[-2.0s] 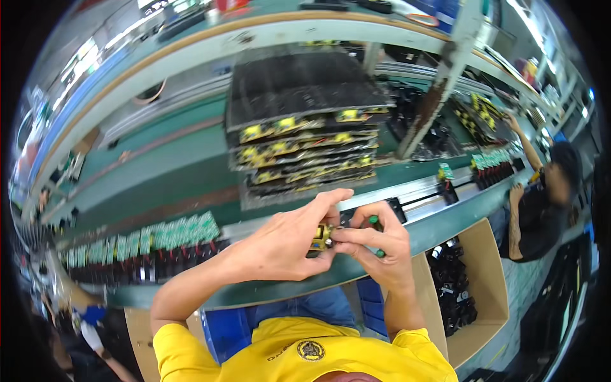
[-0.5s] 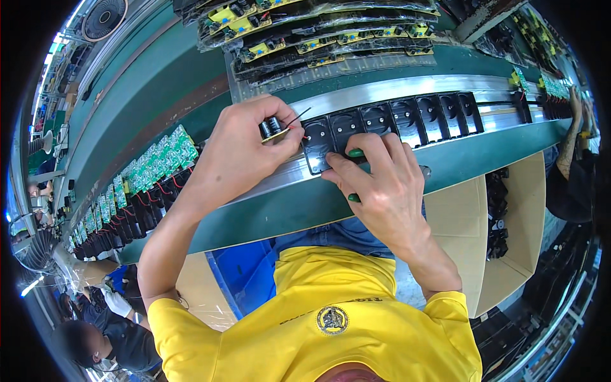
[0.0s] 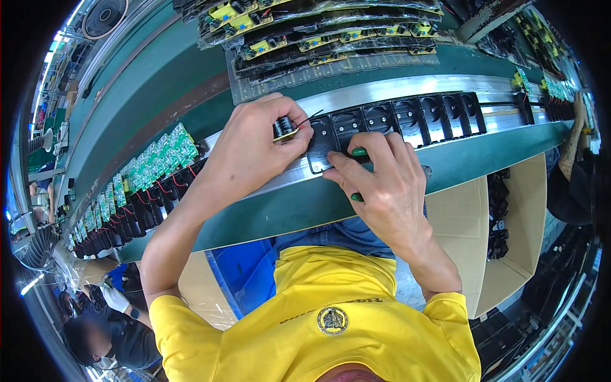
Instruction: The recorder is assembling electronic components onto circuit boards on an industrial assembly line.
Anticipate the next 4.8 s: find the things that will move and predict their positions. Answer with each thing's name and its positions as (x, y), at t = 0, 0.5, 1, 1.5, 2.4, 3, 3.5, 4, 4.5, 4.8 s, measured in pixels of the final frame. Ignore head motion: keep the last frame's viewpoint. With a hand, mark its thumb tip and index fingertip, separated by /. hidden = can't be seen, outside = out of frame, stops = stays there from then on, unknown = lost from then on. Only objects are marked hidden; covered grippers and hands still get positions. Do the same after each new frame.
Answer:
green-handled pliers: (358, 174) (372, 127) (341, 111) (385, 130) (369, 171) (369, 170) (370, 170) (368, 205) (348, 108) (338, 98)
small circuit board with wires: (284, 130) (279, 145) (286, 144) (295, 142) (293, 138) (295, 135) (296, 135) (305, 137) hidden hidden
left hand: (298, 135)/(294, 132) (288, 144)/(297, 140) (293, 138)/(302, 136) (298, 139)/(299, 137) (309, 131)/(307, 130) (308, 130)/(305, 129) (303, 128)/(304, 127) (312, 132)/(310, 132) (312, 137)/(310, 133) (313, 137)/(311, 132)
right hand: (337, 171)/(334, 151) (425, 59)/(361, 57) (378, 51)/(342, 69) (382, 98)/(345, 63) (347, 166)/(345, 154) (347, 165)/(345, 154) (348, 165)/(344, 154) (340, 170)/(338, 136) (375, 53)/(336, 63) (352, 51)/(326, 71)

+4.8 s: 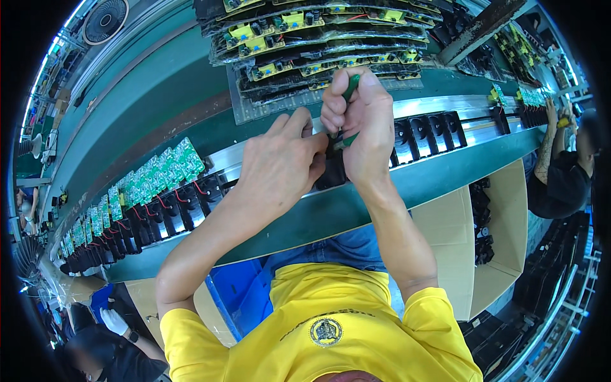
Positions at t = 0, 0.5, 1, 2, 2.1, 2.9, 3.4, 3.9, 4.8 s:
green-handled pliers: (346, 119) (375, 180) (391, 179) (480, 154) (488, 159) (495, 121) (436, 156) (387, 184) (362, 189)
small circuit board with wires: hidden hidden (313, 107) (214, 145) stops
black plastic housing: (330, 170) (336, 170) (342, 170) (239, 191) (239, 191) (239, 191) hidden hidden hidden
small circuit board with wires: hidden hidden hidden hidden hidden (389, 3) (325, 192) (272, 148) (280, 145)
left hand: (315, 156)/(313, 151) (308, 163)/(307, 151) (329, 156)/(350, 124) outside outside (369, 9)/outside (368, 203)/(367, 179) (307, 152)/(300, 151) (296, 148)/(292, 145)
right hand: (359, 78)/(336, 95) (336, 167)/(328, 151) (368, 182)/(368, 162) (464, 143)/(468, 137) (471, 150)/(473, 142) (449, 119)/(470, 81) (363, 171)/(378, 155) (346, 189)/(352, 168) (338, 183)/(340, 172)

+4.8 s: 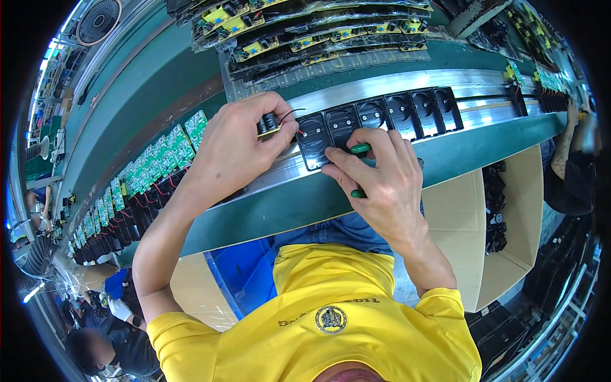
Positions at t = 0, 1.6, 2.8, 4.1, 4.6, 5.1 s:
green-handled pliers: (359, 170) (360, 169) (323, 101) hidden (364, 167) (365, 165)
small circuit board with wires: (268, 126) (274, 125) (248, 140) (287, 137) stops
left hand: (285, 128)/(281, 125) (291, 129)/(284, 128) (267, 139)/(276, 129) (300, 127)/(300, 124) stops
right hand: (332, 164)/(334, 152) (334, 163)/(335, 152) (310, 60)/(294, 81) unknown

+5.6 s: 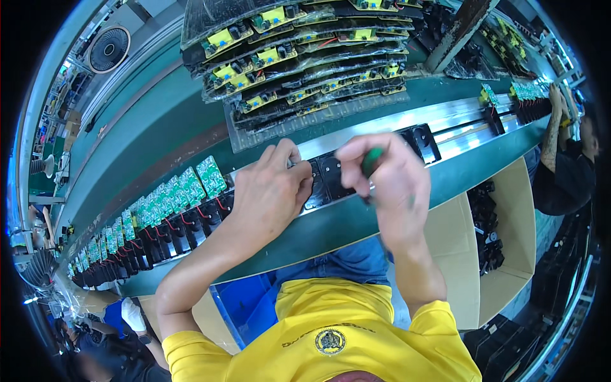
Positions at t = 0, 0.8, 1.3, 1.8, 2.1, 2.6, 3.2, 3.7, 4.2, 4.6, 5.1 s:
green-handled pliers: (370, 172) (325, 163) (357, 198) (378, 211) (393, 217) (398, 227) (396, 229) (387, 233) (470, 371) hidden hidden
small circuit board with wires: (291, 164) (303, 147) (311, 136) (234, 154) (233, 164) stops
black plastic housing: (315, 185) (315, 185) (307, 184) (258, 208) (257, 203) stops
black plastic-wrapped tray sheet: (248, 10) (248, 10) (248, 10) (248, 10) (248, 10) outside outside hidden hidden hidden (506, 342)
left hand: (301, 174)/(301, 174) (306, 176)/(306, 173) (301, 165)/(309, 146) (253, 195)/(263, 175) (175, 48)/(169, 67) (182, 5)/(189, 15) (119, 26)/(130, 19) (49, 73)/(65, 55) unknown
right hand: (355, 168)/(340, 142) (326, 119)/(310, 130) (342, 197)/(333, 183) (348, 210)/(342, 194) (359, 220)/(355, 201) (367, 231)/(368, 216) (370, 235)/(371, 220) (364, 240)/(364, 226) (435, 341)/(459, 362) unknown

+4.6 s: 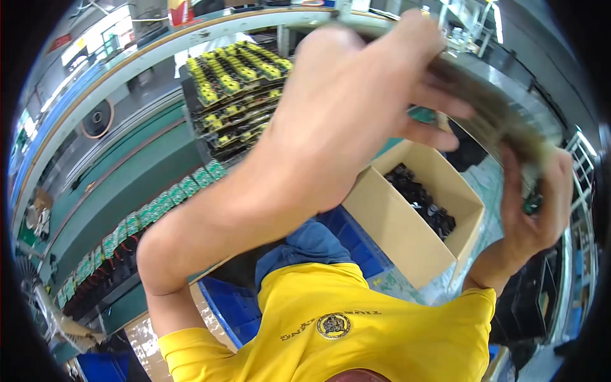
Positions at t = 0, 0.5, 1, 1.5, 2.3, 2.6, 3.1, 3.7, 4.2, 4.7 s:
green-handled pliers: (533, 202) hidden hidden hidden hidden hidden hidden hidden (215, 137) (188, 157)
black plastic-wrapped tray sheet: (463, 86) (486, 243) (379, 261) (349, 247) (342, 246) (361, 239) (426, 181) (270, 149) (100, 150) (122, 167)
left hand: (492, 61)/(437, 43) (442, 198)/(455, 167) (385, 257)/(389, 254) (360, 249)/(365, 235) (364, 247)/(365, 241) (379, 264)/(368, 262) (476, 254)/(476, 245) (155, 157)/(167, 149) (42, 219)/(51, 191) (95, 203)/(93, 204)
right hand: (502, 152)/(526, 125) (564, 301)/(575, 287) (398, 291)/(405, 271) (363, 274)/(364, 271) (372, 260)/(374, 253) (381, 281)/(378, 275) (465, 267)/(472, 236) (411, 109)/(407, 99) (179, 97)/(184, 109) (155, 151)/(164, 157)

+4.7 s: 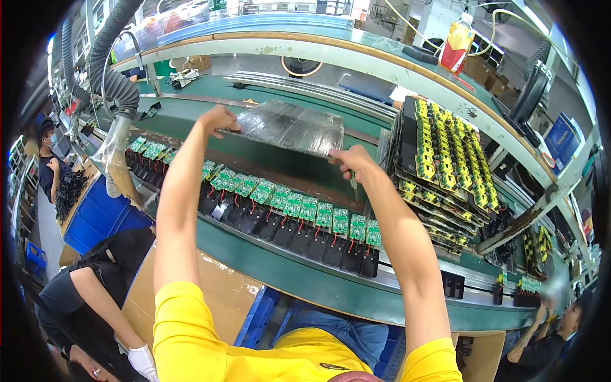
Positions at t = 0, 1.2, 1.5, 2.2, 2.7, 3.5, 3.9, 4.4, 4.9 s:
green-handled pliers: (353, 183) (461, 326) (471, 301) (468, 301) (450, 275) (440, 288) (471, 295) (451, 299) (406, 298)
black plastic-wrapped tray sheet: (289, 127) (265, 138) stops
small circuit board with wires: hidden (412, 162) (411, 162) (402, 164) (396, 280) (371, 280) (376, 264) (375, 252) (373, 254)
left hand: (240, 128)/(236, 125) (368, 147)/(368, 136) (422, 175)/(425, 155) (413, 178)/(416, 160) (405, 288)/(412, 268) (399, 283)/(415, 269) (406, 275)/(403, 274) (399, 261)/(398, 257) (395, 259)/(394, 257)
right hand: (331, 149)/(333, 161) (465, 304)/(457, 300) (466, 291)/(470, 289) (450, 289)/(465, 268) (415, 280)/(422, 271) (412, 286)/(421, 274) (458, 287)/(464, 280) (441, 286)/(448, 278) (399, 290)/(403, 284)

